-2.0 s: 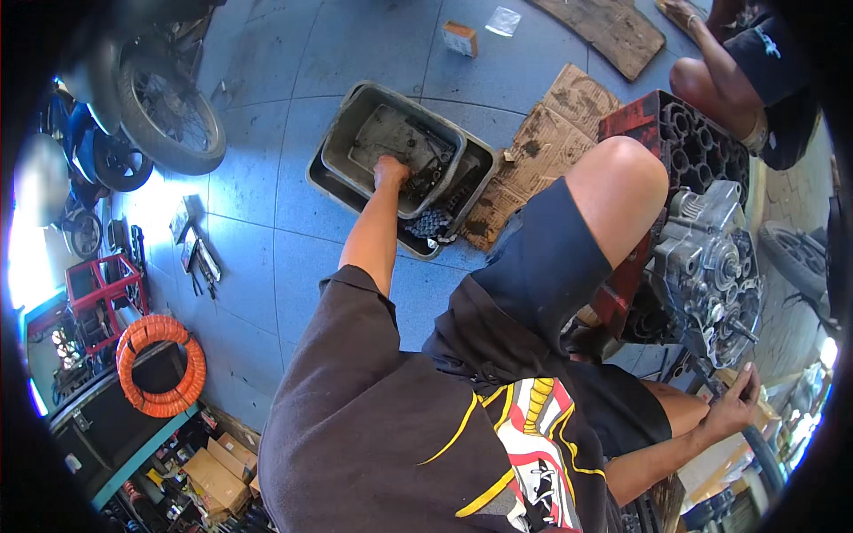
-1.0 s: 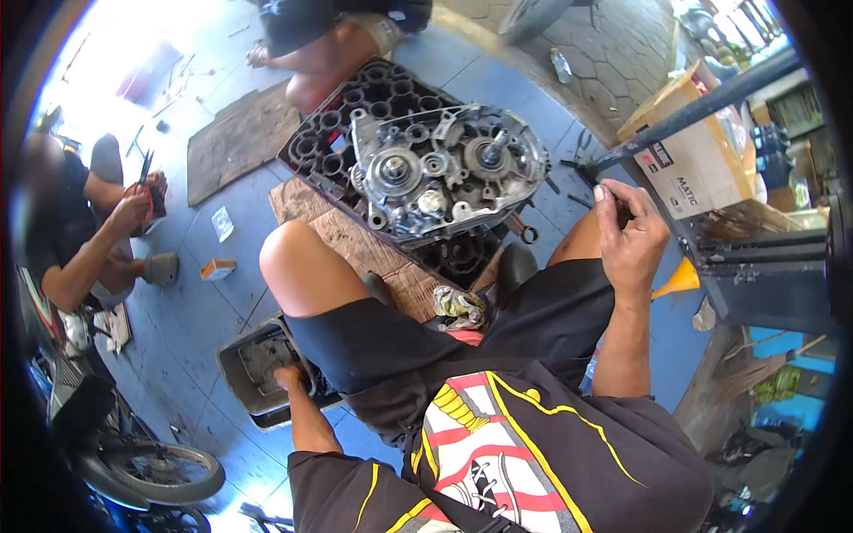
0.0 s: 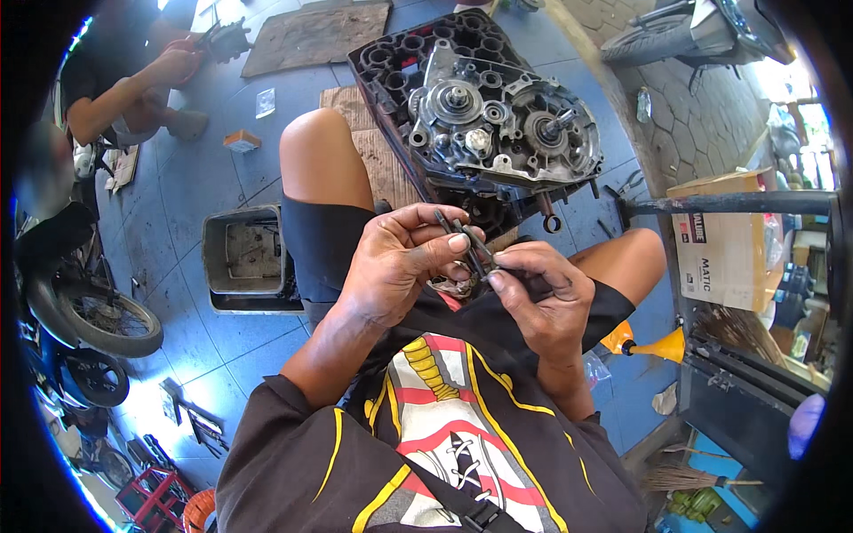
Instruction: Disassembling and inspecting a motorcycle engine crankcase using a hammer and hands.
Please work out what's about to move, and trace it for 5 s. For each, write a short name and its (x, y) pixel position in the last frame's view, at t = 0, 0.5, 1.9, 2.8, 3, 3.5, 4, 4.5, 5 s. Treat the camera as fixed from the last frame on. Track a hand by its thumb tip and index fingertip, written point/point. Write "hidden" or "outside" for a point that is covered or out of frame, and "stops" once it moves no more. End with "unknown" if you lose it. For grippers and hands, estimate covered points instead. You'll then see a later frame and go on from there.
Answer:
long dark steel bolt: (481, 252) (500, 273) (550, 97) hidden hidden hidden hidden hidden hidden
long dark steel bolt: (471, 248) (488, 272) (350, 91) (349, 95) (350, 95) (351, 98) (458, 140) (506, 185) (484, 200)
long dark steel bolt: (456, 240) (480, 263) (339, 85) (340, 91) (340, 92) (340, 93) (444, 139) (461, 174) (475, 206)
left hand: (457, 240)/(463, 214) (487, 266)/(491, 241) (335, 81)/(340, 68) (336, 82)/(340, 71) unknown
right hand: (502, 278)/(505, 258) (522, 261)/(516, 240) (562, 105)/(563, 93) (552, 119)/(546, 102) (560, 118)/(550, 100) (563, 121)/(548, 109) (484, 186)/(480, 158) (541, 173)/(525, 155) (499, 191)/(493, 173)

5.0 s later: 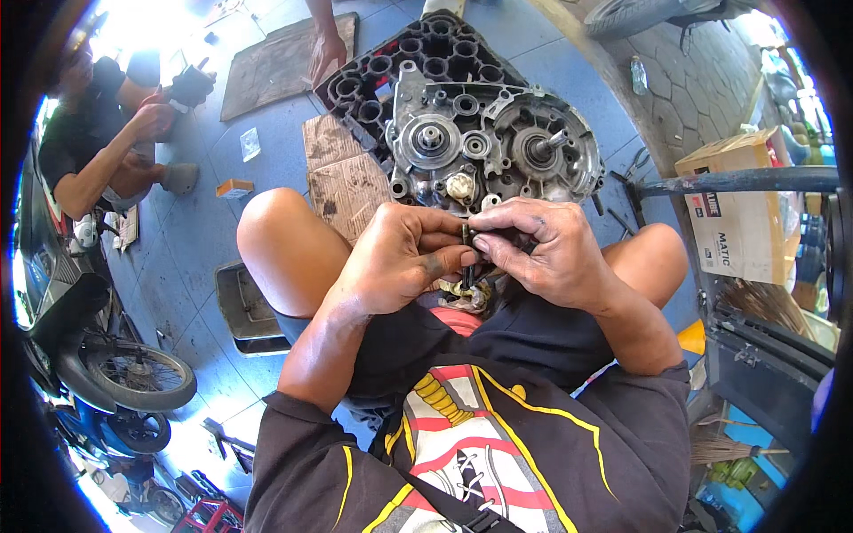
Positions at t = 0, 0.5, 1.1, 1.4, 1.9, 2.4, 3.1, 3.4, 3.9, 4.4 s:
long dark steel bolt: (473, 255) (475, 254) (532, 116) (588, 155) (534, 202) (535, 200) hidden hidden hidden hidden
long dark steel bolt: (467, 253) (470, 252) (422, 216) (378, 204) (375, 196) (384, 197) (403, 199) (409, 211) (409, 221) (451, 226)
left hand: (466, 262)/(475, 234) (476, 251)/(479, 215) (423, 206)/(420, 181) (374, 193)/(374, 170) (368, 182)/(366, 161) (378, 183)/(377, 162) (398, 186)/(398, 165) (405, 192)/(406, 168) (407, 209)/(414, 178) (456, 224)/(467, 188)
right hand: (487, 242)/(479, 223) (491, 235)/(485, 223) (560, 115)/(569, 102) (619, 156)/(628, 145) (554, 209)/(559, 198) (553, 226)/(546, 207) (540, 231)/(530, 202) (545, 219)/(528, 191) (545, 222)/(543, 195) (541, 220)/(545, 198)

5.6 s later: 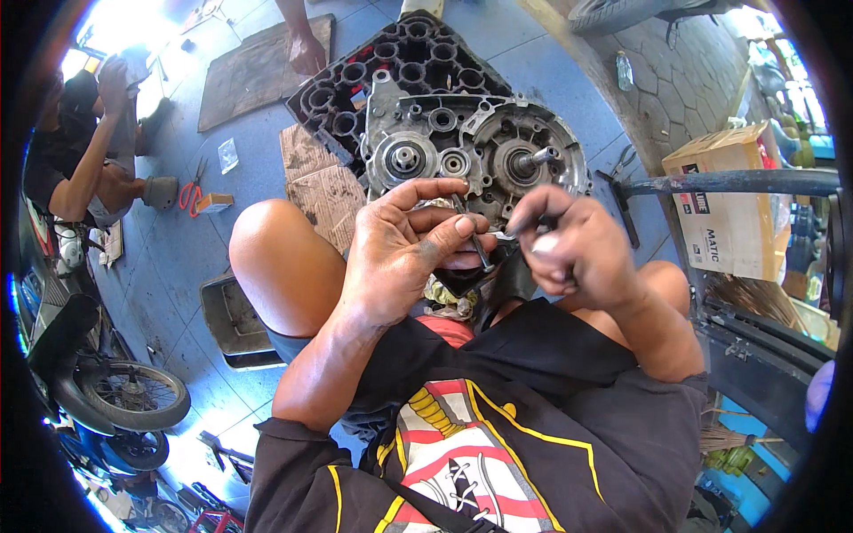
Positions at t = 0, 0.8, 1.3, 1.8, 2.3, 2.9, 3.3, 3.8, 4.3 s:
long dark steel bolt: (473, 235) (525, 224) (514, 224) hidden hidden hidden hidden hidden hidden
left hand: (471, 220)/(466, 186) (357, 181)/(377, 171) (365, 185)/(383, 173) (366, 187)/(382, 175) (366, 189)/(380, 179) (364, 183)/(378, 174) (177, 244)/(184, 212) (274, 290)/(268, 289) (270, 289)/(268, 294)
right hand: (533, 251)/(522, 225) (556, 227)/(555, 216) (532, 232)/(537, 220) (529, 254)/(524, 227) (535, 264)/(529, 242) (527, 250)/(518, 235) (593, 195)/(571, 166) (639, 144)/(628, 103) (624, 127)/(610, 89)

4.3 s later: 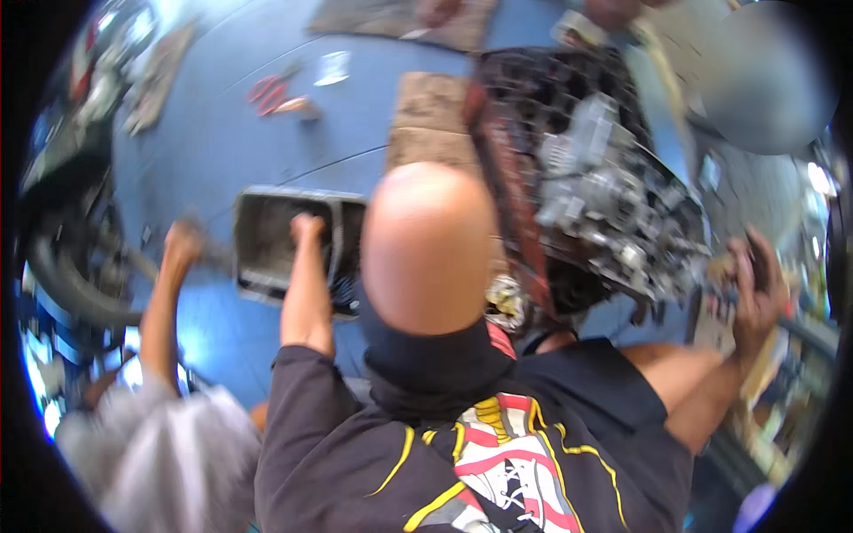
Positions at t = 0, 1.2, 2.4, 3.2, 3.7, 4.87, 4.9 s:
long grey steel bolt: hidden (667, 349) hidden (712, 323) (720, 302) (710, 281) (712, 279)
dark steel bolt: hidden (629, 340) (624, 290) (579, 241) (525, 203) hidden hidden
left hand: (291, 236)/(286, 240) (631, 350)/(626, 338) (633, 288)/(618, 259) (593, 244)/(584, 208) (539, 220)/(534, 198) (564, 144)/(575, 117) (567, 149)/(581, 122)
right hand: (737, 243)/(740, 213) (676, 350)/(682, 330) (691, 295)/(702, 279) (728, 305)/(729, 282) (735, 285)/(737, 259) (726, 275)/(741, 266) (725, 276)/(740, 266)

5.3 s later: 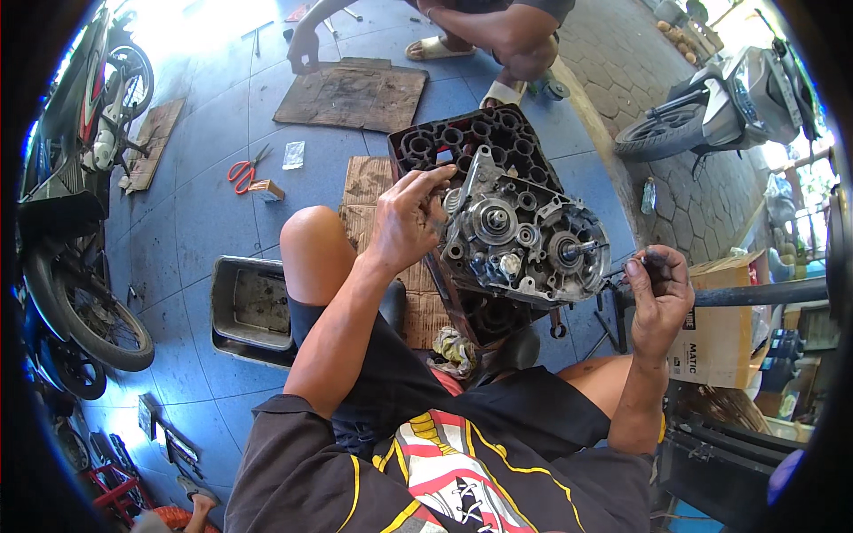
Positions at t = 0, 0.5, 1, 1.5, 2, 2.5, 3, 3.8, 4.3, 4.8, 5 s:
long grey steel bolt: (618, 273) (617, 264) (613, 261) (635, 273) (642, 281) (646, 280) (645, 282) (620, 271) (575, 260) hidden hidden
left hand: (434, 201)/(453, 167) (432, 200)/(453, 171) (463, 206)/(466, 187) (490, 172)/(494, 159) (541, 184)/(550, 173) (534, 198)/(549, 188) (533, 201)/(551, 194) (490, 135)/(498, 120) (457, 120)/(454, 107) (462, 120)/(454, 104) (464, 121)/(459, 104)
right hand: (633, 265)/(648, 251) (632, 254)/(647, 241) (626, 254)/(642, 239) (643, 271)/(663, 260) (646, 285)/(666, 273) (648, 287)/(669, 272) (646, 289)/(669, 275) (627, 280)/(644, 265) (581, 269)/(593, 259) (555, 235)/(565, 225) (559, 233)/(567, 223)

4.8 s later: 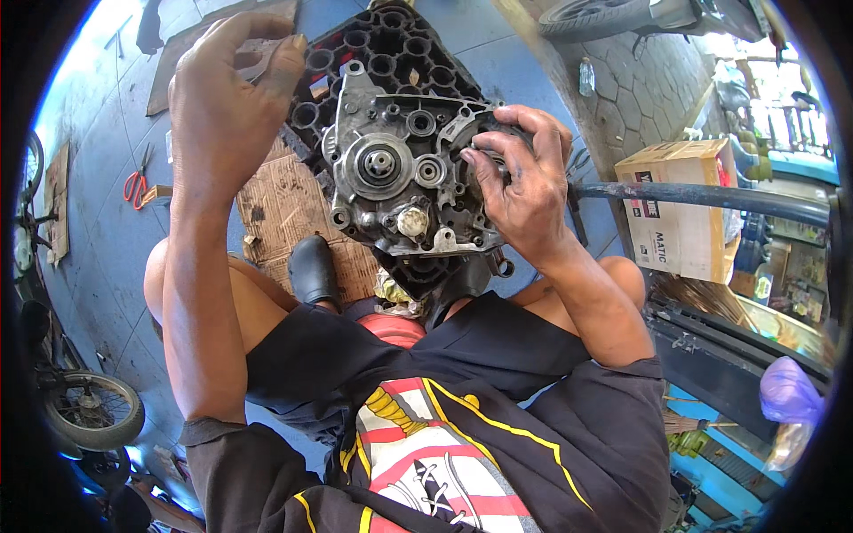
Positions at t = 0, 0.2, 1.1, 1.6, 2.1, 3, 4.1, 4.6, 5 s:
left hand: (294, 45)/(282, 28) (297, 46)/(288, 25) (418, 144)/(450, 124) (440, 152)/(461, 147) (427, 142)/(450, 138) (444, 208)/(467, 206) (407, 195)/(462, 172) (184, 317)/(181, 312) (241, 313)/(236, 306)
right hand: (475, 159)/(486, 143) (480, 154)/(488, 140) (582, 179)/(580, 152) (661, 242)/(671, 216) (656, 242)/(665, 221) (644, 232)/(653, 211) (654, 212)/(660, 185) (698, 150)/(707, 139) (658, 163)/(665, 148)

